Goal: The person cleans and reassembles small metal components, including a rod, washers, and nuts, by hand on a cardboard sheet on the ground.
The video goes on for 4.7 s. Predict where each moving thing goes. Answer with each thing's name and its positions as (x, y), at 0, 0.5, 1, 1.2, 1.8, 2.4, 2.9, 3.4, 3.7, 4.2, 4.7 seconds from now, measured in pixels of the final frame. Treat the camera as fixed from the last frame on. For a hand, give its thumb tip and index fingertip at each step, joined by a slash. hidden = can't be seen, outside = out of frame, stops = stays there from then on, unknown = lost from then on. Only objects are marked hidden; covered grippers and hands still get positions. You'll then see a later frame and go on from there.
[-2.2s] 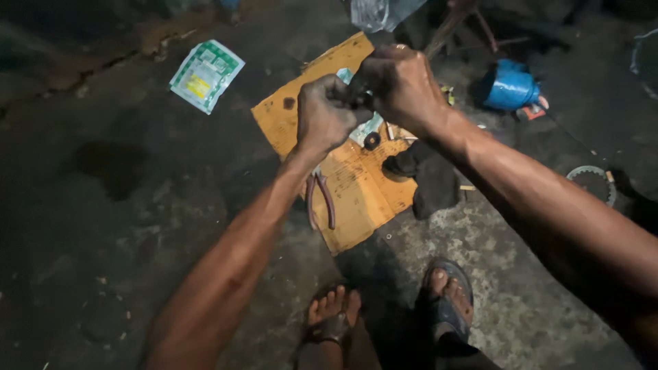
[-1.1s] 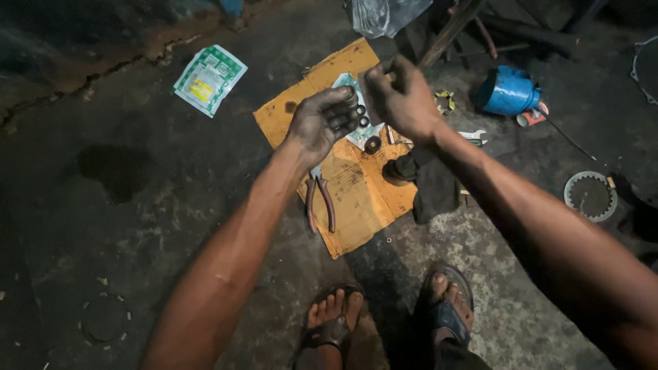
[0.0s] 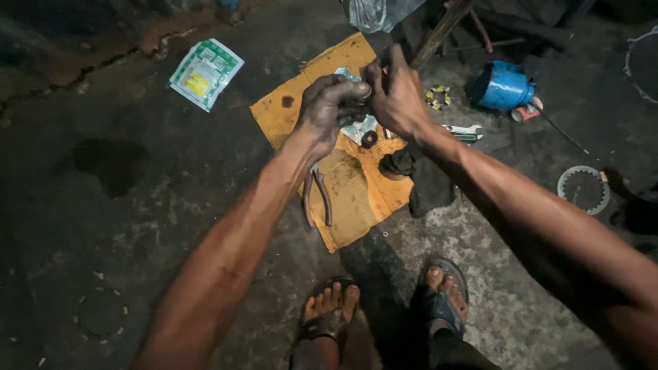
short metal rod: (363, 94) (363, 101) (354, 103) (353, 102) (354, 105) (357, 102) (364, 101) stops
dark brown sandpaper strip: (370, 80) (369, 79) (383, 93) (377, 86) (360, 92) (362, 90) (371, 84) (366, 90) (354, 96) (356, 99) (370, 88)
left hand: (361, 90)/(357, 89) (359, 97)/(359, 92) (342, 104)/(333, 73) (350, 111)/(333, 65) (361, 121)/(342, 56) (367, 112)/(349, 56) (373, 105)/(351, 56) (369, 114)/(352, 60) (374, 116)/(354, 60) (374, 115)/(356, 64) (371, 114)/(355, 65)
right hand: (373, 67)/(380, 60) (367, 70)/(374, 59) (385, 76)/(392, 81) (365, 72)/(393, 47) (367, 90)/(364, 88) (374, 83)/(366, 82) (383, 76)/(378, 78) (381, 87)/(369, 85) (373, 105)/(363, 93) (375, 93)/(363, 87) (386, 88)/(369, 81)

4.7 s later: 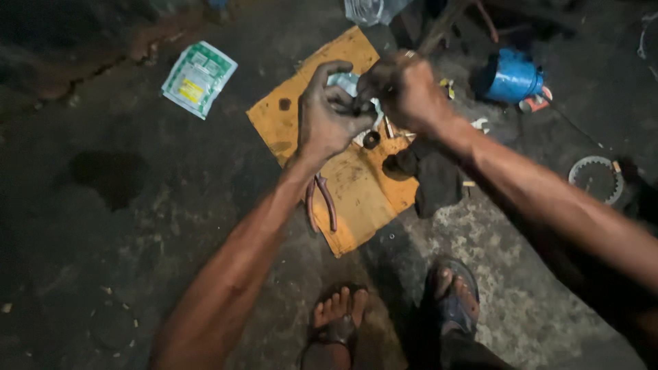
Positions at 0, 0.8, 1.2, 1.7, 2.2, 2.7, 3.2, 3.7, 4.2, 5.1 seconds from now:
short metal rod: (362, 106) (368, 94) (363, 104) (359, 89) (355, 86) (360, 92) (362, 93) (347, 94) (348, 92) (348, 109)
dark brown sandpaper strip: (365, 90) (395, 75) (361, 94) (396, 94) (372, 94) (373, 87) (376, 86) (391, 86) (370, 102) (358, 102)
left hand: (367, 117)/(349, 68) (373, 106)/(353, 64) (371, 112)/(355, 68) (359, 99)/(346, 64) (351, 92)/(351, 80) (358, 91)/(345, 73) (360, 93)/(347, 77) (340, 98)/(343, 84) (345, 92)/(350, 85) (365, 117)/(354, 76)
right hand: (382, 90)/(364, 83) (397, 77)/(395, 71) (376, 81)/(369, 83) (411, 106)/(398, 93) (376, 76)/(383, 79) (376, 73)/(389, 63) (382, 70)/(387, 64) (399, 61)/(405, 60) (374, 79)/(380, 77) (363, 100)/(355, 100)

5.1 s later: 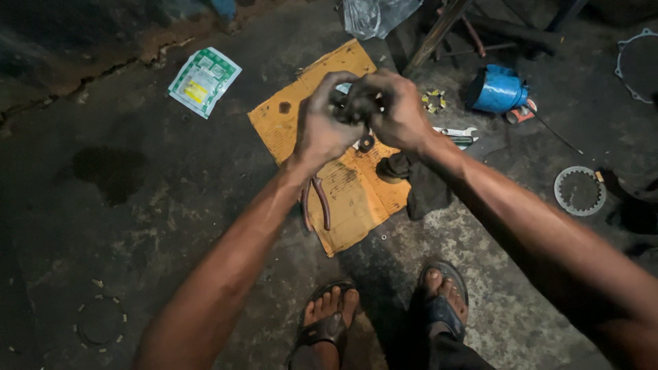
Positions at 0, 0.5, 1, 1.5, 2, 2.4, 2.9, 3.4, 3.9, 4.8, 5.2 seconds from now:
short metal rod: (347, 111) (346, 107) (342, 102) (357, 99) (356, 99) (348, 111) (353, 104) (353, 107) (359, 110) (339, 92) (350, 98)
dark brown sandpaper strip: (357, 104) (353, 95) (353, 94) (379, 85) (367, 88) (366, 93) (371, 87) (368, 86) (364, 84) (375, 91) (366, 83)
left hand: (364, 120)/(354, 78) (361, 115)/(344, 77) (360, 112)/(339, 79) (362, 108)/(339, 69) (356, 101)/(342, 76) (342, 114)/(339, 88) (348, 93)/(345, 85) (353, 93)/(358, 88) (354, 110)/(350, 89) (330, 89)/(331, 78) (345, 95)/(347, 87)
right hand: (362, 102)/(354, 103) (359, 96)/(352, 89) (368, 99)/(355, 91) (380, 80)/(381, 77) (365, 90)/(365, 87) (360, 95)/(363, 99) (365, 83)/(372, 82) (368, 79)/(374, 72) (366, 76)/(372, 72) (376, 79)/(383, 80) (364, 84)/(369, 87)

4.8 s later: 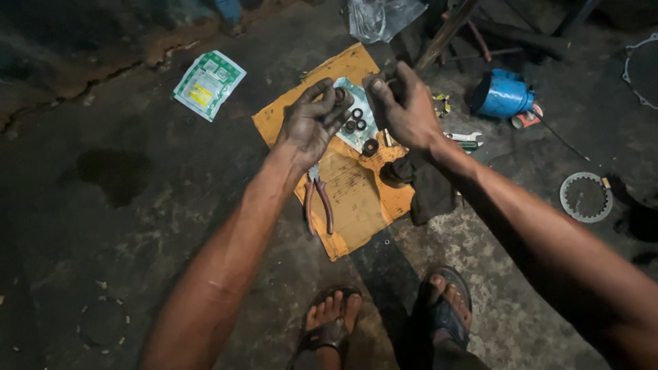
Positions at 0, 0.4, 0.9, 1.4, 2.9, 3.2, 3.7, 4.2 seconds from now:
short metal rod: (338, 96) (349, 102) (357, 98) (346, 105) hidden hidden (346, 119) (348, 102)
dark rag: (431, 189) (431, 189) (431, 189) (431, 189) (361, 150) (357, 146) (362, 136) (370, 134)
left hand: (329, 93)/(331, 82) (345, 99)/(347, 91) (354, 93)/(349, 86) (339, 101)/(347, 97) (345, 116)/(351, 103) (344, 117)/(350, 102) (341, 115)/(345, 103) (333, 92)/(353, 98)
right hand: (374, 83)/(382, 84) (362, 88)/(368, 91) (369, 85)/(381, 78) (382, 78)/(396, 82) (353, 133)/(358, 112) (364, 116)/(353, 108) (362, 106)/(355, 105) (365, 100)/(361, 96)

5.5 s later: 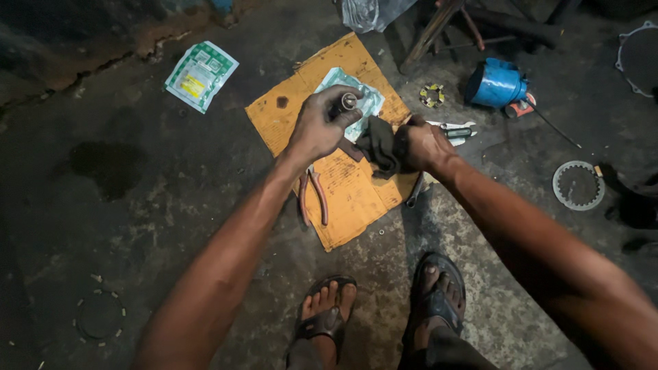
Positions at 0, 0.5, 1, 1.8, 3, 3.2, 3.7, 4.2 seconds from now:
short metal rod: (347, 103) (337, 92) (342, 98) (340, 98) (340, 102) (345, 119) (339, 108) (332, 97)
small green screwdriver: (452, 133) (428, 114) (390, 66) (372, 74) (369, 74) (367, 81) (347, 103) (377, 79)
left hand: (362, 114)/(359, 96) (348, 99)/(352, 89) (359, 104)/(357, 95) (347, 101)/(343, 94) (350, 106)/(346, 102) (355, 125)/(356, 117) (341, 121)/(348, 124) (349, 101)/(350, 100)
right hand: (404, 157)/(404, 147) (429, 123)/(427, 122) (389, 68)/(385, 56) (357, 78)/(363, 71) (355, 79)/(359, 72) (358, 97)/(359, 89) (351, 110)/(336, 109) (358, 90)/(363, 84)

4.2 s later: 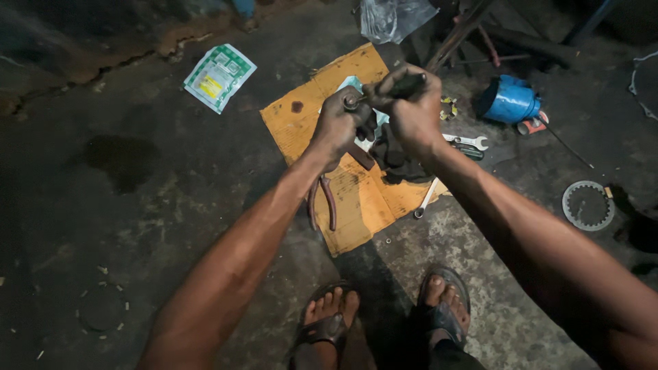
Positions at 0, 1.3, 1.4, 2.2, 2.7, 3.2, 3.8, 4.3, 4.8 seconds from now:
short metal rod: (351, 103) (346, 101) (345, 100) (353, 107) (364, 129) (363, 121) (340, 122) (375, 137) (386, 129)
dark rag: (398, 160) (398, 160) (398, 160) (398, 160) (398, 160) (398, 160) (398, 160) (403, 147) (420, 144)
small green screwdriver: (399, 86) (382, 88) (385, 85) (389, 71) (385, 86) (385, 79) (420, 122) hidden hidden
left hand: (368, 107)/(368, 107) (359, 114)/(365, 105) (364, 92)/(366, 100) (368, 119)/(366, 118) (371, 144)/(367, 147) (373, 134)/(367, 125) (356, 122)/(345, 120) (381, 149)/(376, 133) (392, 143)/(389, 129)
right hand: (379, 97)/(384, 91) (379, 100)/(366, 99) (381, 97)/(369, 97) (373, 84)/(378, 73) (377, 112)/(376, 104) (375, 100)/(375, 89) (409, 124)/(421, 110) (402, 161)/(401, 153) (400, 132)/(405, 128)

